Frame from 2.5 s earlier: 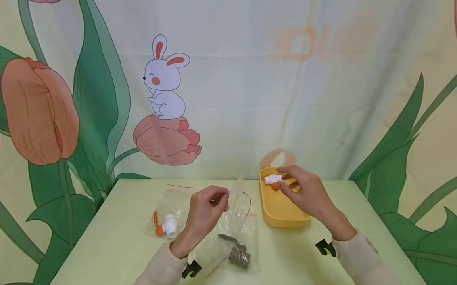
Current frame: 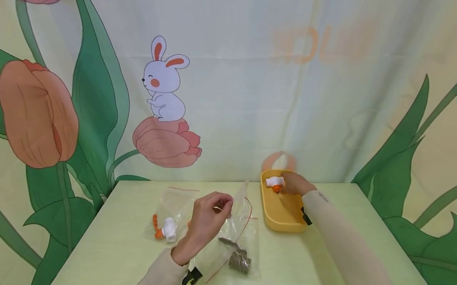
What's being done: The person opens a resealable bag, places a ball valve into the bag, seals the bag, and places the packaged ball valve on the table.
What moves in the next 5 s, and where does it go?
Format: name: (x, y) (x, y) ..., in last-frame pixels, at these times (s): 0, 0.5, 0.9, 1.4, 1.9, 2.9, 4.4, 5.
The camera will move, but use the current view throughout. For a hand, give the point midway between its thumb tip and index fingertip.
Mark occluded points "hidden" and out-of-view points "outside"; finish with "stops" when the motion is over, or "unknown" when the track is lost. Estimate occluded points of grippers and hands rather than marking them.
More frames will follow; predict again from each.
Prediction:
white ball valve with orange handle: (276, 184) (276, 184) (276, 184) (275, 184) (277, 185) (279, 187) (286, 181) (287, 174)
right hand: (269, 181) (272, 187) (271, 187) (272, 188) (274, 188) (276, 190) (281, 182) (283, 174)

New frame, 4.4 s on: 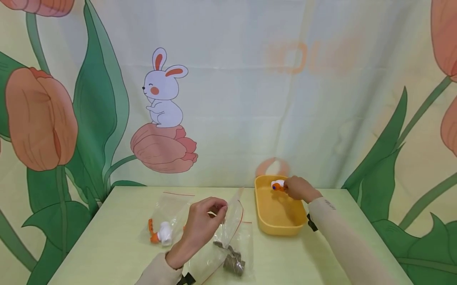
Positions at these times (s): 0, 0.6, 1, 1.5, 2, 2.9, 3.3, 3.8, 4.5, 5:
white ball valve with orange handle: (279, 185) (279, 178) (277, 171) (274, 172) (271, 177) (249, 199) (249, 200) (244, 202) (242, 205) (244, 200)
clear resealable bag with red strip: (224, 230) (223, 230) (222, 229) (222, 227) (223, 223) (225, 220) (226, 221) (222, 219) (218, 218) (217, 215)
left hand: (223, 200) (222, 200) (222, 199) (221, 197) (222, 193) (226, 190) (228, 192) stops
right hand: (274, 186) (276, 179) (275, 176) (277, 182) (278, 190) (260, 209) (258, 208) (253, 209) stops

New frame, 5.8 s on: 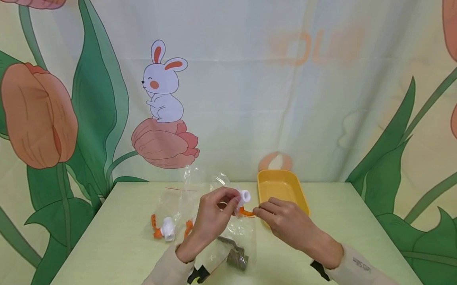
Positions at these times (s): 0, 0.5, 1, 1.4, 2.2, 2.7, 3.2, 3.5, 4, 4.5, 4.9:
white ball valve with orange handle: (241, 200) (240, 198) (240, 202) (240, 199) (239, 200) (242, 198) (241, 200) (240, 195) (243, 190) (240, 188) (238, 197)
clear resealable bag with red strip: (211, 198) (208, 195) (210, 197) (212, 196) (215, 194) (217, 194) (218, 194) (218, 191) (223, 187) (222, 186) (215, 192)
right hand: (250, 207) (248, 206) (247, 208) (246, 206) (246, 207) (247, 205) (246, 205) (246, 203) (248, 201) (245, 199) (242, 204)

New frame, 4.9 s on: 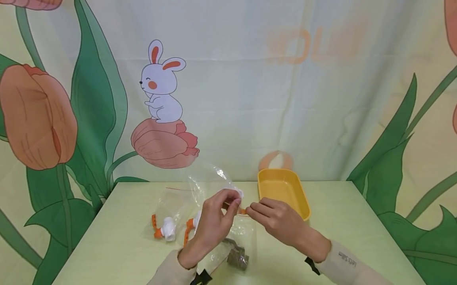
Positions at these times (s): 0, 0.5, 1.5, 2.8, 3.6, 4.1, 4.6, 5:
white ball valve with orange handle: (236, 197) (235, 204) (238, 187) (235, 189) (231, 194) (227, 198) (230, 216) (232, 232)
clear resealable bag with red strip: (214, 192) (217, 194) (223, 188) (224, 194) (227, 197) (227, 199) (232, 218) (233, 223)
left hand: (235, 194) (239, 197) (239, 202) (242, 202) (244, 205) (244, 206) (241, 202) (233, 196)
right hand: (241, 205) (243, 207) (247, 196) (248, 189) (246, 190) (240, 192) (236, 196) (236, 198)

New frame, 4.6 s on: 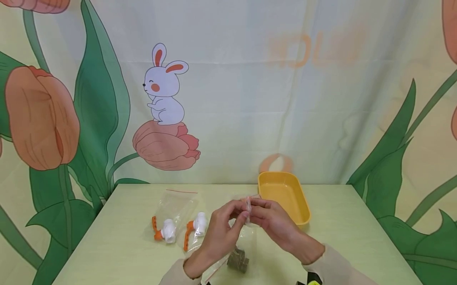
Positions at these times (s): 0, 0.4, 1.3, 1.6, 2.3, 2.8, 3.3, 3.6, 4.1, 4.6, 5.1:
white ball valve with orange handle: (231, 218) (233, 234) (230, 231) (232, 228) (238, 228) (246, 231) (256, 232) (256, 232) (255, 237) (257, 238) (253, 238)
clear resealable bag with red strip: (233, 220) (234, 225) (234, 219) (234, 219) (236, 217) (238, 216) (240, 219) (241, 219) (242, 222) stops
left hand: (243, 204) (234, 197) (224, 189) (224, 189) (223, 190) (219, 193) (212, 189) (228, 186) (243, 191) (243, 194) (242, 196)
right hand: (237, 198) (236, 200) (248, 206) (245, 206) (250, 197) (252, 189) (252, 188) (252, 189) (249, 194) stops

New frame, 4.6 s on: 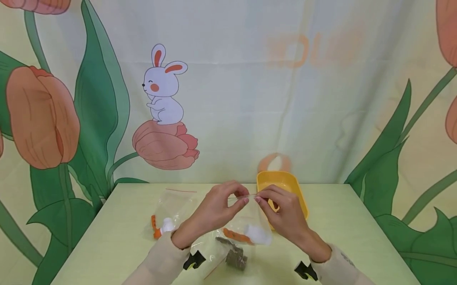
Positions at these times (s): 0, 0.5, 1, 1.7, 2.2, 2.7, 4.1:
white ball valve with orange handle: (254, 235) (251, 236) (245, 238) (254, 239) (253, 238) (250, 237) (253, 242)
left hand: (241, 192) (240, 195) (240, 196) (245, 195) (243, 197) (239, 198) (228, 203)

